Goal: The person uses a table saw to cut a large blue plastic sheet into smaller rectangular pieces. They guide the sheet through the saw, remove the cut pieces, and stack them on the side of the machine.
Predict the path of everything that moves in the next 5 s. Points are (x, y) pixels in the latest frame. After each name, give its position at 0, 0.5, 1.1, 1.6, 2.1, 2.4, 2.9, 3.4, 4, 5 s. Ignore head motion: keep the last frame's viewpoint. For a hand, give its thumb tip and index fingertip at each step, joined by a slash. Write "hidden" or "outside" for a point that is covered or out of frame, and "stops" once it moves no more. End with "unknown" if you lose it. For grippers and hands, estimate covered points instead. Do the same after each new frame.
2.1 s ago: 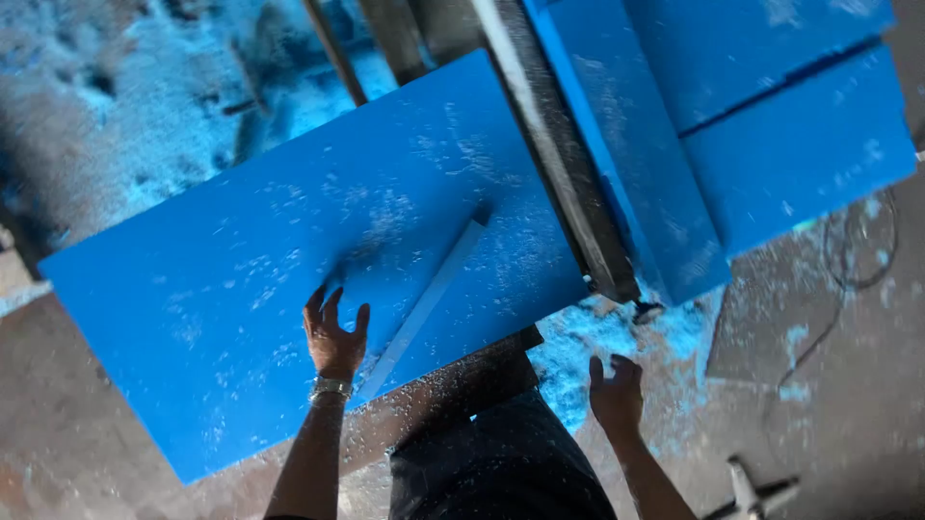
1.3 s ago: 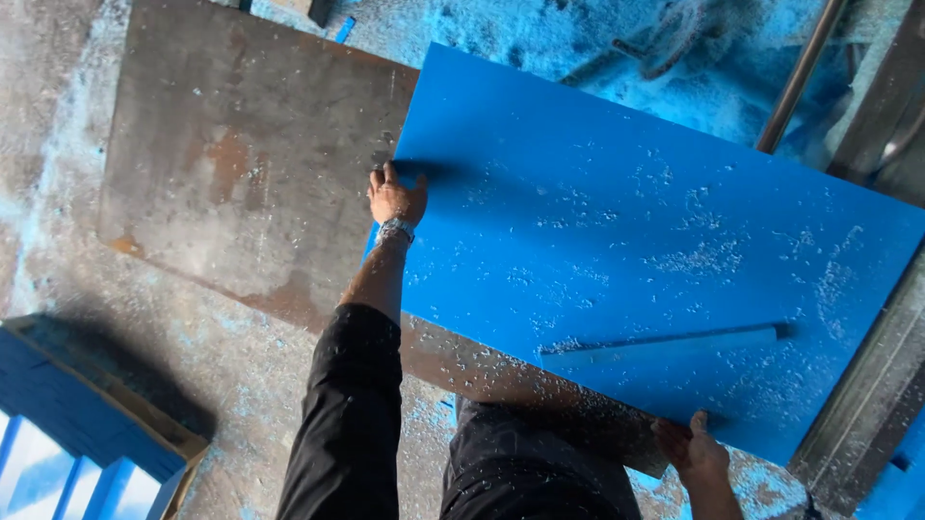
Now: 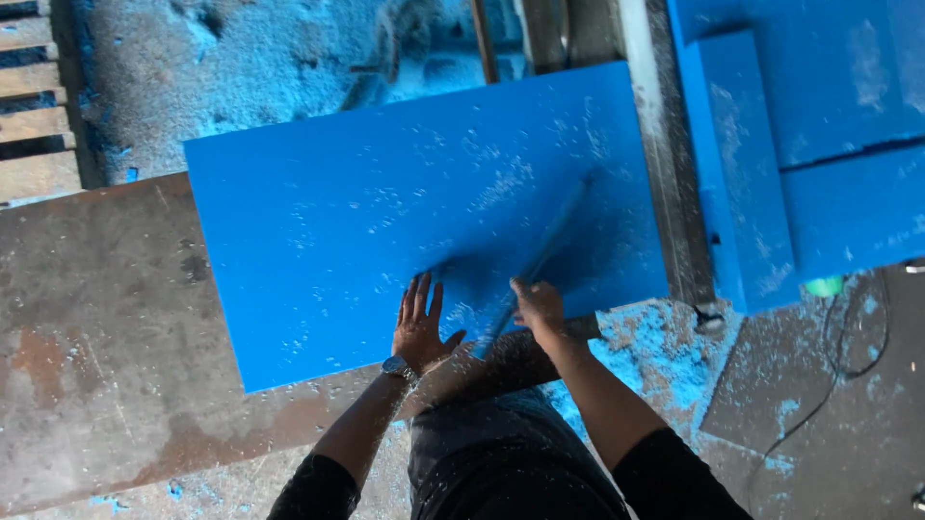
large blue plastic sheet: (434, 224) (397, 206) (425, 207) (422, 204) (418, 212) (413, 207) (412, 198) (398, 164) (403, 134) (368, 88)
blue plastic push stick: (532, 270) (673, 329) (700, 376) (692, 373) (690, 376) (688, 369) (678, 356) (672, 324) (682, 295) (656, 254)
rusty metal sliding saw table: (159, 339) (140, 355) (142, 341) (126, 356) (110, 345) (111, 342) (107, 323) (102, 296) (108, 288) (91, 275)
left hand: (461, 333)/(439, 283) (437, 326)/(411, 271) (436, 325)/(408, 268) (427, 333)/(405, 275) (420, 333)/(398, 278) (417, 328)/(396, 273) (414, 321)/(394, 262) (408, 296)/(384, 235) (409, 276)/(379, 206) (398, 248)/(363, 176)
right hand: (514, 284)/(528, 295) (664, 410)/(663, 414) (691, 444)/(702, 450) (690, 437)/(702, 450) (686, 439)/(697, 454) (685, 432)/(695, 446) (680, 424)/(690, 434) (671, 396)/(685, 410) (675, 362)/(685, 371) (656, 326)/(672, 340)

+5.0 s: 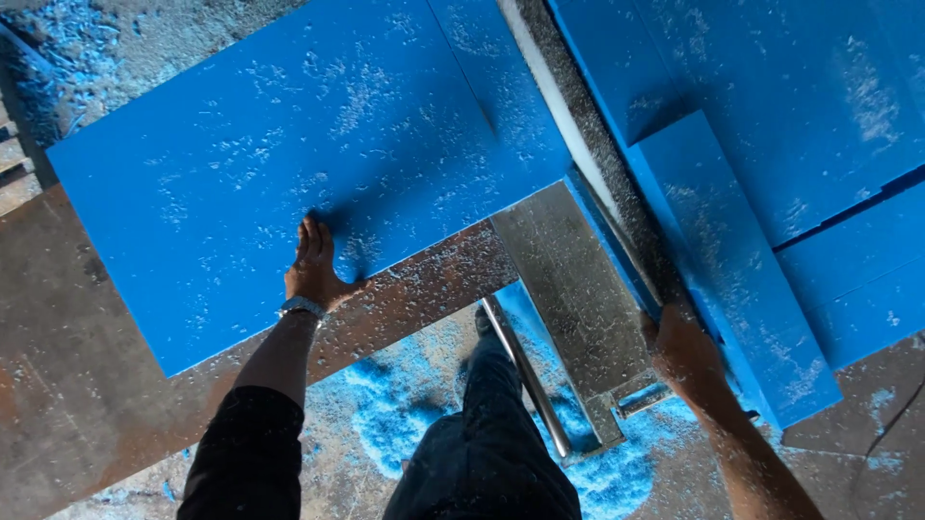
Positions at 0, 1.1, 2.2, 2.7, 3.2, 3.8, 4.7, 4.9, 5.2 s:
large blue plastic sheet: (303, 144) (266, 92) (260, 85) (269, 85) (262, 73) (235, 82) (288, 120) (296, 111) (302, 130)
blue plastic push stick: (614, 250) (584, 145) (376, 95) stops
cut blue plastic strip: hidden outside outside outside outside (905, 149) (818, 190) (813, 179) (829, 192)
rusty metal sliding saw table: (116, 354) (105, 297) (58, 223) (62, 215) (71, 244) (332, 261) (381, 278) (390, 273) (93, 314)
left hand: (368, 285)/(323, 224) (348, 219)/(303, 162) (343, 186)/(292, 146) (351, 186)/(300, 143) (347, 180)/(298, 149) (331, 198)/(271, 164) (356, 237)/(328, 201) (362, 235)/(337, 193) (349, 239)/(324, 203)
right hand: (642, 322)/(665, 334) (603, 199)/(628, 218) (478, 32)/outside outside outside (846, 205)/outside (806, 197)/(851, 148) (799, 196)/(844, 155) (760, 193)/(776, 178)

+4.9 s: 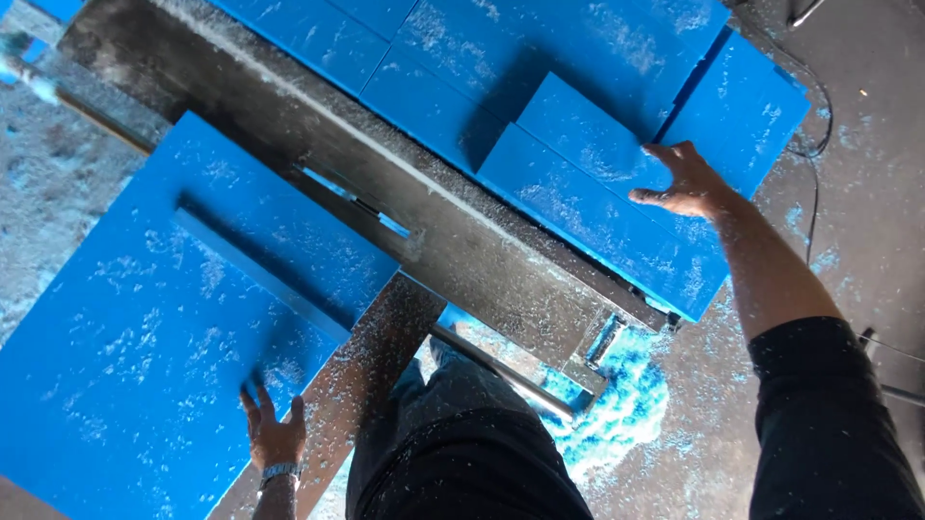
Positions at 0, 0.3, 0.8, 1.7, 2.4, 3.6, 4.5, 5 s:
large blue plastic sheet: (173, 332) (195, 337) (229, 358) (232, 380) (278, 435) (353, 460) (288, 444) (355, 388)
cut blue plastic strip: (636, 176) (649, 190) stops
rusty metal sliding saw table: (347, 397) outside outside outside outside outside outside outside
left hand: (299, 399)/(254, 377) (288, 408)/(247, 391) (187, 358)/(138, 342) (180, 305)/(122, 289) (236, 366)/(180, 356) outside (352, 503)/(308, 516) (301, 519)/(268, 513)
right hand: (631, 199)/(648, 147) (601, 214)/(606, 198) (399, 346)/(412, 346) (423, 356)/(427, 376) (458, 421)/(455, 453) (557, 422)/(568, 435) (584, 363)/(595, 346) (549, 321)/(567, 348)

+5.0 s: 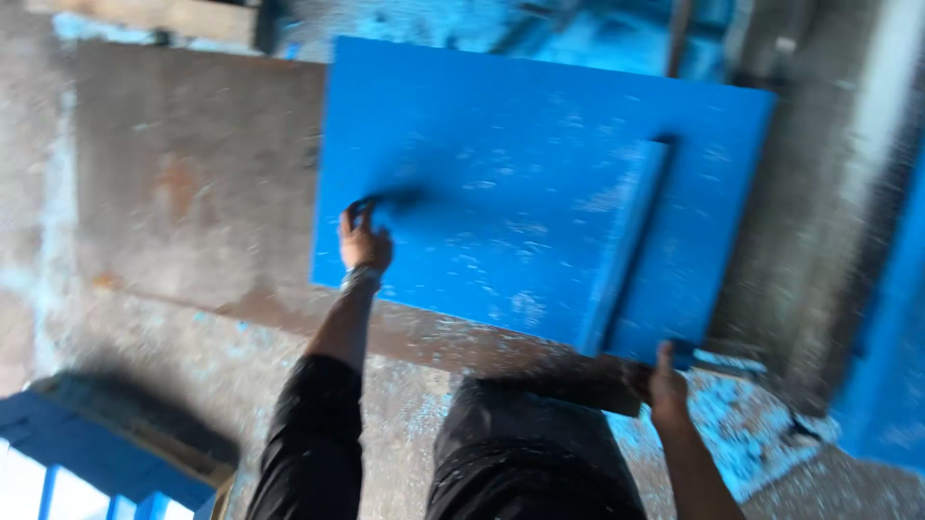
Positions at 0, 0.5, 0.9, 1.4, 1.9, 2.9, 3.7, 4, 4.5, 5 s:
large blue plastic sheet: (528, 202) (501, 245) (507, 248) (520, 238) (523, 236) (540, 165) (539, 172) (539, 164) (538, 178) (539, 165)
blue plastic push stick: (622, 248) (622, 248) (622, 248) (622, 248) (622, 248) (734, 348) (789, 517) (786, 498) (773, 486) (768, 473)
rusty metal sliding saw table: (267, 188) (267, 188) (267, 188) (267, 188) (267, 188) (376, 253) (415, 322) (411, 311) (386, 298) (378, 278)
left hand: (382, 230)/(375, 200) (342, 210)/(310, 205) (350, 219)/(330, 210) (355, 221)/(352, 213) (371, 214)/(335, 199) (523, 277)/(530, 237) (525, 300)/(522, 237) (525, 302)/(522, 237) (522, 302)/(518, 241) (521, 292)/(521, 229)
right hand: (671, 343)/(646, 374) (659, 381)/(638, 406) (673, 382)/(653, 406) (699, 385)/(669, 398) (698, 376)/(683, 390) (675, 418)/(666, 426) outside outside outside (698, 511)/outside

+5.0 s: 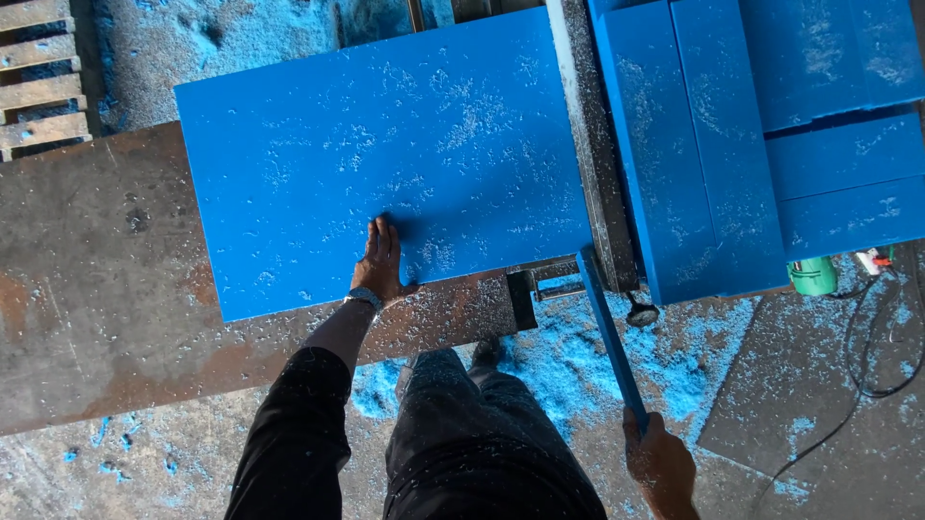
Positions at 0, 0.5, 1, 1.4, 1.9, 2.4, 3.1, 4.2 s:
large blue plastic sheet: (383, 165) (380, 153) (375, 140) (370, 133) (363, 118) (361, 105) (340, 84) (315, 17)
blue plastic push stick: (613, 339) (611, 332) (608, 315) (607, 306) (611, 284) (609, 265) (598, 246) (500, 187)
cut blue plastic strip: hidden hidden hidden hidden hidden hidden (511, 29) outside
rusty metal sliding saw table: (159, 274) (161, 266) (168, 264) (161, 253) (160, 243) (152, 242) (156, 222) (119, 112)
left hand: (417, 285)/(391, 227) (414, 277)/(389, 218) (411, 264)/(382, 206) (408, 257)/(378, 195) (406, 241)/(375, 176) (408, 230)/(370, 163) (404, 207)/(364, 148) (385, 136)/(343, 90)
right hand: (626, 419)/(644, 441) (627, 408)/(645, 428) (627, 391)/(644, 407) (622, 379)/(640, 394) (626, 349)/(649, 359) (629, 325)/(652, 335) (617, 301)/(636, 318) (496, 184)/(505, 190)

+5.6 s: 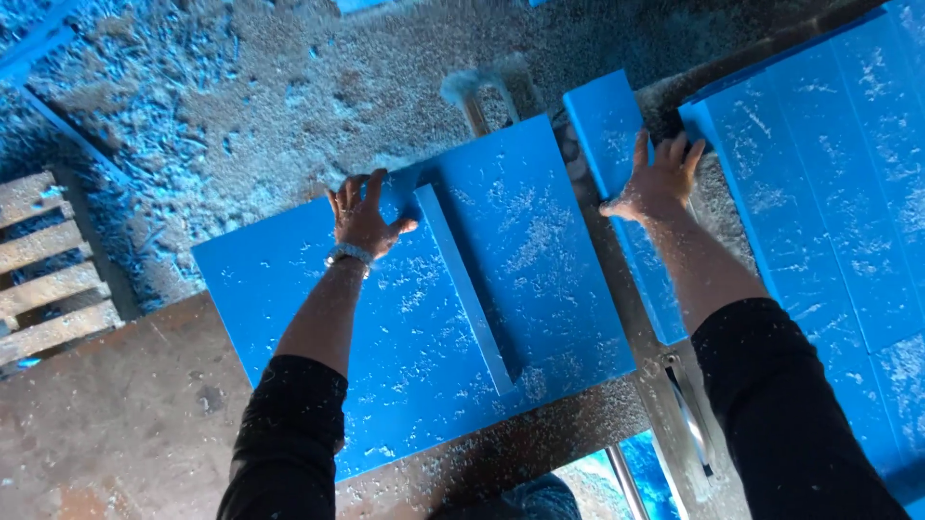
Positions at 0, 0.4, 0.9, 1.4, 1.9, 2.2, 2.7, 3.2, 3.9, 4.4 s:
large blue plastic sheet: (419, 296) (418, 303) (416, 324) (408, 354) outside outside outside outside stops
cut blue plastic strip: (633, 202) (632, 164) (567, 321) (607, 491) outside outside outside outside outside outside
rusty metal sliding saw table: (202, 441) (203, 451) (211, 491) outside outside outside outside outside stops
left hand: (421, 221)/(386, 169) (419, 225)/(380, 172) (417, 227)/(380, 178) (418, 242)/(384, 200) (466, 409)/(433, 379) (481, 450)/(449, 422) (498, 512)/(472, 496) outside (835, 431)/(766, 393) (818, 416)/(749, 382)
right hand: (601, 208)/(648, 137) (597, 180)/(645, 80) (546, 364)/(590, 253) (589, 518)/(616, 425) outside/(657, 518) outside outside outside outside outside

